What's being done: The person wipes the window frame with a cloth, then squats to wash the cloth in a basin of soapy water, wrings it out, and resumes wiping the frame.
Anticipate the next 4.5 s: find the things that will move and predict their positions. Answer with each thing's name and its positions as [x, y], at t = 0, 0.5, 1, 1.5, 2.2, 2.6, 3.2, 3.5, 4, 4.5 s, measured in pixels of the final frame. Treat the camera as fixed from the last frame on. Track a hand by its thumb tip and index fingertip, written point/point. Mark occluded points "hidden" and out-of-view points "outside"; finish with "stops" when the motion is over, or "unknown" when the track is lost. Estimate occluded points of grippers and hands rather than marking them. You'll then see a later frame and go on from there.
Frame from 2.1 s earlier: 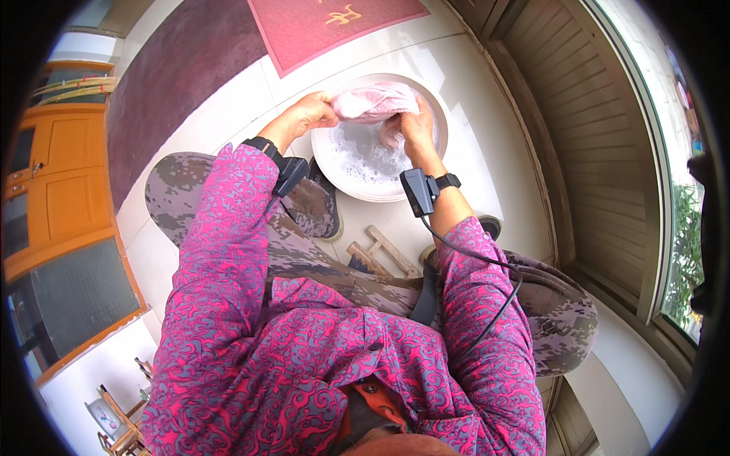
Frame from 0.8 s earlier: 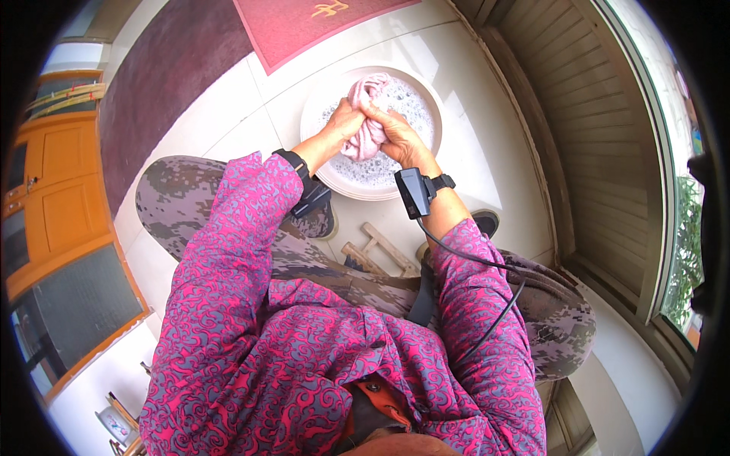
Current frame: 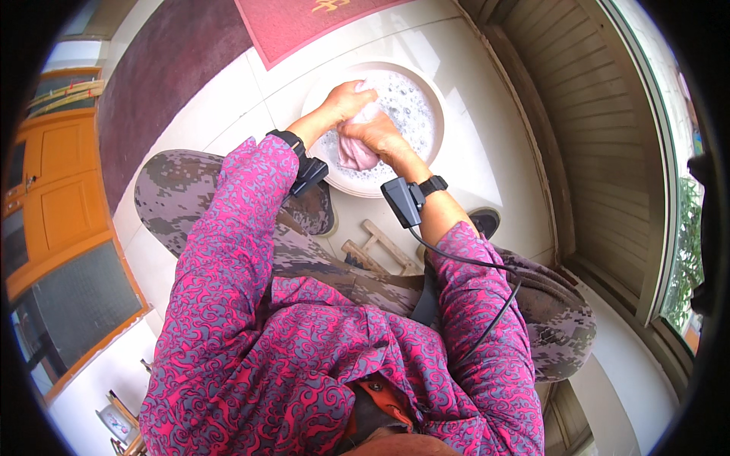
pink cloth: [360, 135] [359, 136] [409, 75] [356, 92] [351, 120] [348, 128] [350, 133] [363, 123] [519, 47] [663, 125]
left hand: [377, 93]/[376, 93] [376, 94]/[368, 96] [362, 67]/[378, 90] [349, 55]/[349, 44] [353, 84]/[355, 91] [350, 101]/[353, 106] [347, 87]/[350, 94] [365, 61]/[356, 66] [308, 124]/[330, 92] [312, 150]/[335, 117]
right hand: [340, 128]/[345, 116] [343, 131]/[355, 118] [379, 78]/[405, 71] [372, 69]/[351, 71] [331, 128]/[344, 116] [334, 141]/[357, 127] [338, 122]/[346, 101] [354, 112]/[359, 97] [527, 66]/[519, 18] [662, 153]/[672, 116]

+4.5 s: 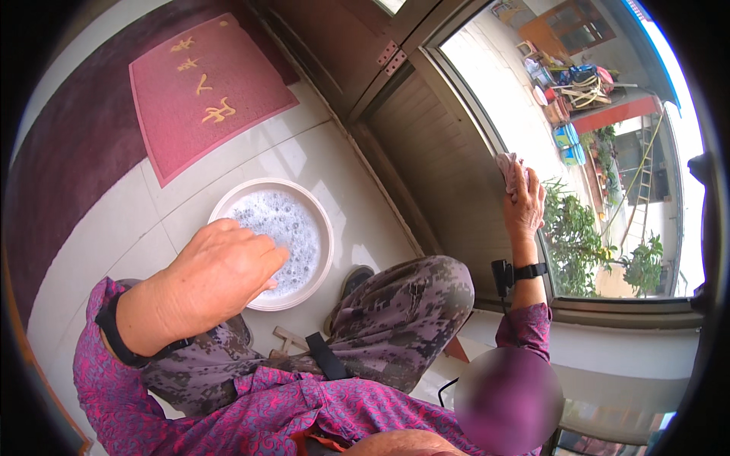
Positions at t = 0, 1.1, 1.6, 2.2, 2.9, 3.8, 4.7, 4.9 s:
pink cloth: [510, 171] [452, 65] [445, 56] [435, 53] [455, 76] [515, 201] [539, 268] [526, 232]
left hand: [264, 287]/[279, 261] [269, 293]/[287, 270] [273, 297]/[279, 284] [276, 292]/[294, 269] [282, 283]/[298, 260] [260, 249]/[272, 226] [264, 234]/[277, 213] [264, 227]/[276, 207]
right hand: [513, 191]/[518, 161] [454, 79]/[449, 64] [446, 63]/[444, 57] [431, 57]/[427, 49] [449, 77]/[449, 64] [514, 212]/[517, 192] [533, 278]/[542, 262] [524, 249]/[531, 231]

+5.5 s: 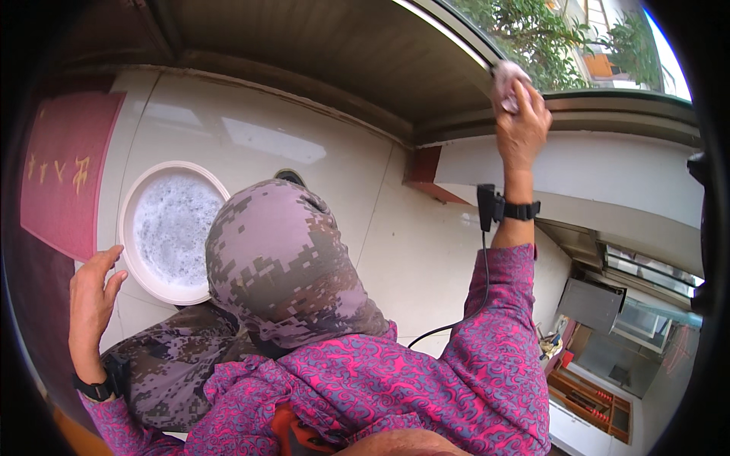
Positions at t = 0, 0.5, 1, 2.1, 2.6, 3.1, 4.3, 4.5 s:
pink cloth: [509, 85] [487, 55] [548, 109] [429, 38] [380, 5] [487, 107] outside outside
left hand: [119, 277]/[114, 248] [115, 277]/[111, 249] [120, 285]/[115, 258] [101, 301]/[94, 267] [96, 305]/[92, 272] [94, 292]/[90, 262] [104, 276]/[98, 242] [112, 281]/[101, 248]
right hand: [509, 111]/[514, 85] [507, 83]/[505, 56] [551, 126]/[556, 103] [431, 80]/[408, 48] [384, 49]/[357, 13] [480, 121]/[475, 95] outside outside

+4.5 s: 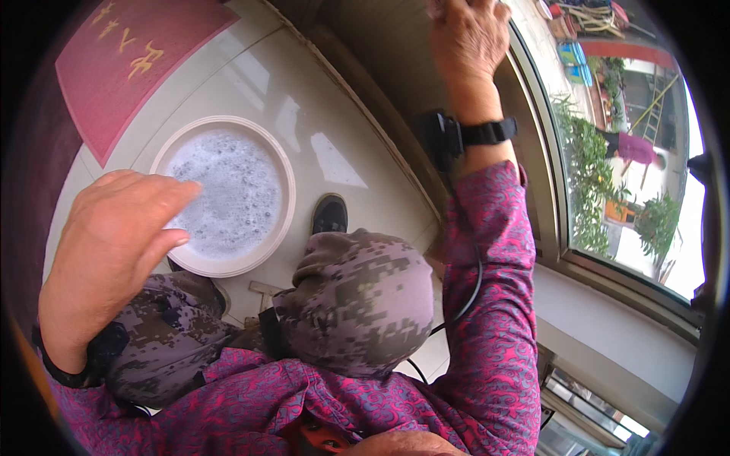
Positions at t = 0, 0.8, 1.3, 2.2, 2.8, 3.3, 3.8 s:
pink cloth: [440, 9] outside [498, 89] [508, 50] outside outside outside
left hand: [175, 237]/[186, 191] [150, 307]/[148, 249] [139, 319]/[135, 264] [154, 319]/[154, 270] [154, 316]/[161, 279] stops
right hand: [450, 17]/outside outside [493, 114]/[486, 77] [502, 42]/[514, 18] outside outside outside

